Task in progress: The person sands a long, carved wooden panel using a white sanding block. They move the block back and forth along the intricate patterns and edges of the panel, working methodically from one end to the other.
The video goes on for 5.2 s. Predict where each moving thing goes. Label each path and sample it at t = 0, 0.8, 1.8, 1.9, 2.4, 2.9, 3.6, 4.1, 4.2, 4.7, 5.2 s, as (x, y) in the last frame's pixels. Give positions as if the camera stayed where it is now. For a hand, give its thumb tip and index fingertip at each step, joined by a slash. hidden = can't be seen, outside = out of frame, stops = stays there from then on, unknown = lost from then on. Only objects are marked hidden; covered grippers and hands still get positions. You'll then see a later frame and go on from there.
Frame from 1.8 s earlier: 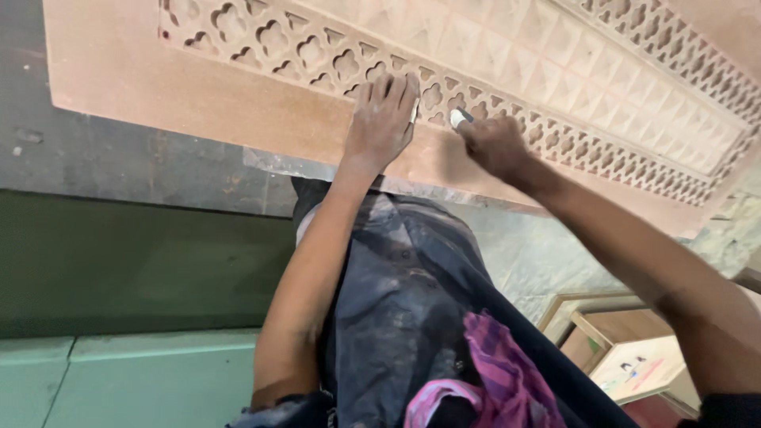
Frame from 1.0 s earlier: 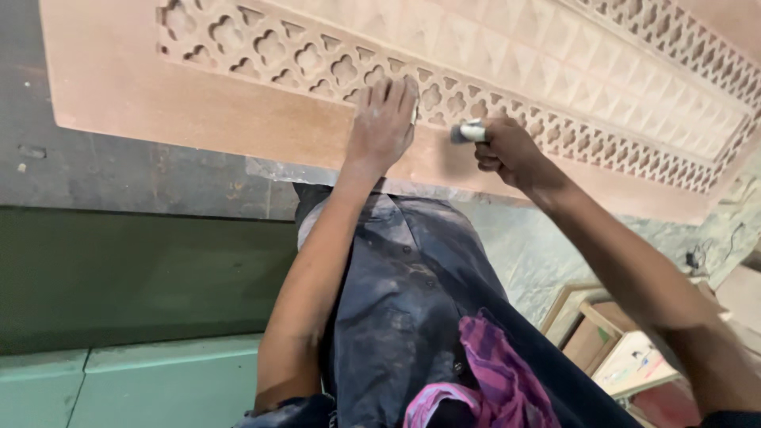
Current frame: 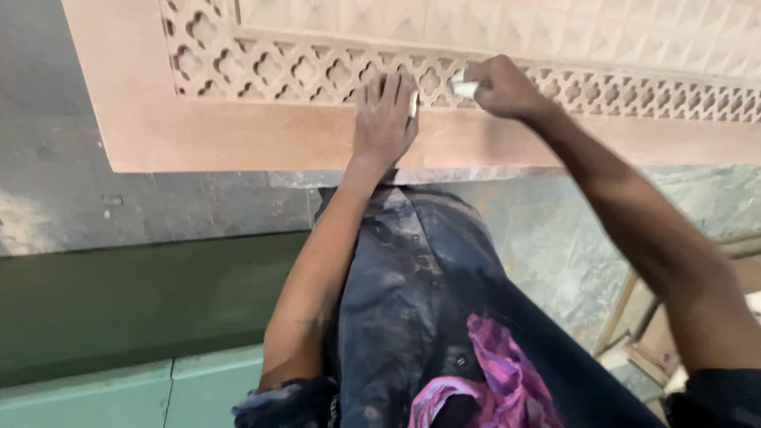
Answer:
small folded grey sandpaper piece: (459, 78) (450, 99) (455, 71) (462, 80) hidden hidden hidden hidden hidden hidden (497, 94)
left hand: (417, 108)/(412, 73) (417, 109)/(409, 71) (419, 99)/(422, 76) (417, 102)/(420, 78) (413, 112)/(416, 78) (416, 111)/(417, 88) (412, 121)/(416, 83) (411, 114)/(413, 83) (413, 112)/(414, 83) (433, 116)/(427, 85) (486, 120)/(488, 90)
right hand: (476, 87)/(471, 87) (471, 100)/(455, 99) (455, 86)/(457, 81) (458, 95)/(459, 86) (457, 109)/(451, 99) (456, 114)/(451, 105) (469, 109)/(460, 95) (519, 98)/(511, 83) (519, 99)/(513, 84) (480, 107)/(477, 93) (494, 110)/(491, 100)

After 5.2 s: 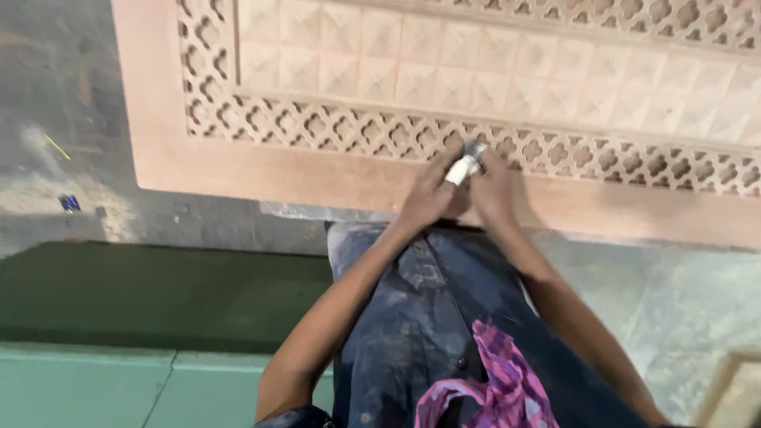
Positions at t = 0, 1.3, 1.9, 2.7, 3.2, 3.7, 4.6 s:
small folded grey sandpaper piece: (471, 150) (465, 142) (469, 140) (473, 138) (475, 139) (476, 136) (477, 131)
left hand: (453, 174)/(457, 146) (411, 159)/(417, 152) (421, 153)/(412, 145) (427, 155)/(416, 149) stops
right hand: (472, 164)/(470, 155) (472, 160)/(460, 148) (472, 156)/(465, 145) (481, 158)/(478, 154) (494, 162)/(484, 154) (469, 155)/(460, 148) (490, 141)/(484, 137)

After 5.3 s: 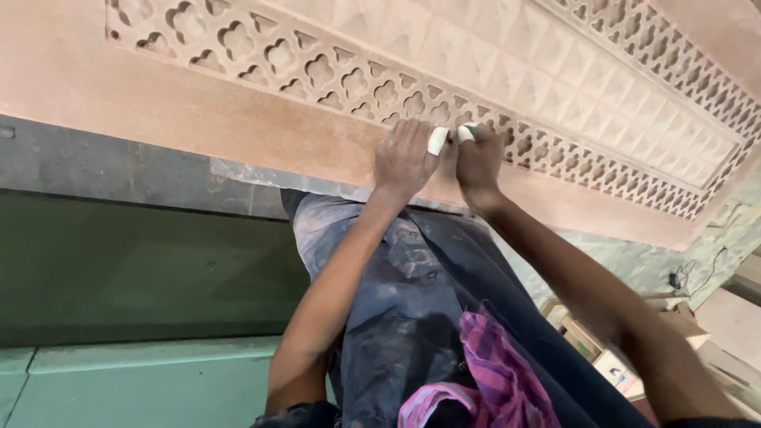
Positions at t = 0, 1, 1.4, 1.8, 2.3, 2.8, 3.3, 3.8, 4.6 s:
small folded grey sandpaper piece: (468, 126) (464, 130) (457, 127) (465, 147) (466, 144) (470, 124) (475, 104) (488, 107) (478, 123)
left hand: (438, 139)/(429, 130) (424, 134)/(425, 123) (399, 124)/(389, 113) (394, 121)/(396, 104) (409, 127)/(408, 114) (407, 122)/(397, 105) (419, 116)/(402, 96) (418, 111)/(405, 97) (427, 111)/(406, 93)
right hand: (457, 135)/(455, 138) (450, 134)/(448, 130) (464, 135)/(459, 138) (463, 156)/(467, 144) (469, 159)/(463, 138) (498, 120)/(472, 116) (483, 121)/(463, 115) (492, 112)/(478, 108) (469, 132)/(463, 127)

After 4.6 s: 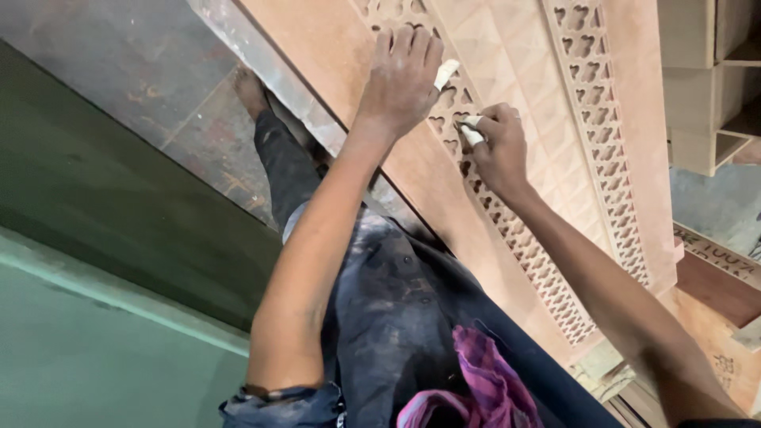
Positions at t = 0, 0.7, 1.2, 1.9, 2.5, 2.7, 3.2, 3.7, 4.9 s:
left hand: (437, 81)/(432, 41) (430, 79)/(429, 49) (441, 79)/(431, 46) (445, 83)/(431, 44) (431, 77)/(430, 40) (429, 77)/(425, 42) (420, 75)/(413, 48) (426, 72)/(422, 46) (418, 101)/(427, 57)
right hand: (459, 133)/(456, 123) (472, 141)/(473, 126) (455, 149)/(454, 127) (452, 143)/(450, 133) (445, 149)/(449, 130) (456, 139)/(455, 126) (451, 135)/(453, 129) (451, 129)/(455, 125) (463, 158)/(478, 136)

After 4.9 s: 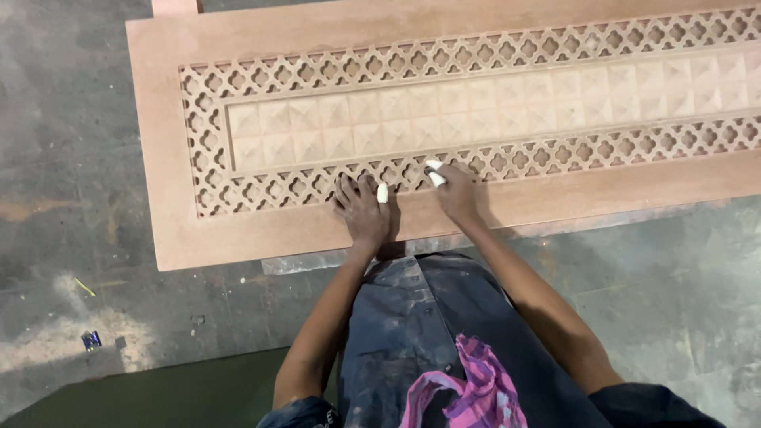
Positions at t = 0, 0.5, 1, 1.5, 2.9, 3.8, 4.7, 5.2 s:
small folded grey sandpaper piece: (432, 171) (445, 171) (457, 171) (437, 189) (443, 166) (449, 166) (437, 162) (447, 160)
left hand: (384, 192)/(364, 175) (389, 189)/(364, 173) (390, 190)/(366, 174) (425, 192)/(432, 182) (403, 194)/(404, 191) (408, 203)/(402, 192) (419, 200)/(411, 182) (423, 200)/(413, 186)
right hand: (443, 180)/(435, 162) (438, 181)/(431, 170) (472, 168)/(461, 165) (443, 198)/(437, 187) (458, 173)/(442, 172) (467, 171)/(464, 166) (448, 170)/(431, 165) (451, 166)/(438, 167)

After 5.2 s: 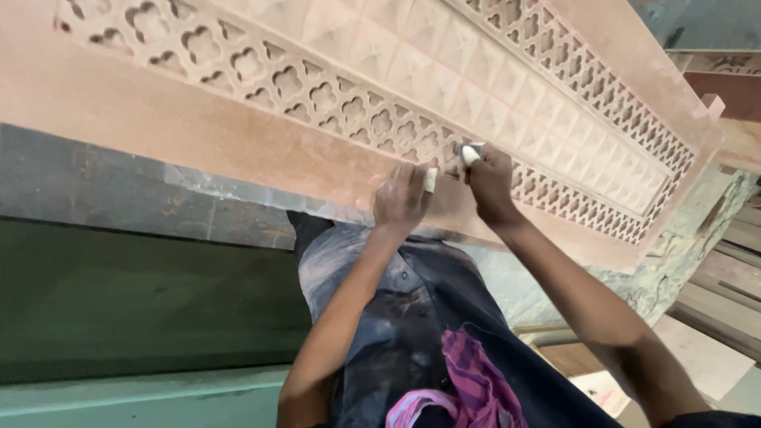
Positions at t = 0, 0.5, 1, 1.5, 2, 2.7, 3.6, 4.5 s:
small folded grey sandpaper piece: (467, 150) (448, 162) (455, 158) (460, 153) (460, 152) (479, 144) (489, 186) hidden
left hand: (427, 182)/(429, 165) (435, 177)/(428, 170) (429, 186)/(426, 180) (431, 184)/(425, 178) (425, 176)/(416, 169) (429, 179)/(420, 171) (434, 154)/(448, 146) (421, 150)/(431, 148)
right hand: (467, 158)/(453, 151) (450, 170)/(452, 172) (452, 163)/(448, 168) (482, 169)/(463, 161) (466, 160)/(453, 146) (492, 147)/(470, 149) (480, 183)/(484, 173) (459, 191)/(476, 186)

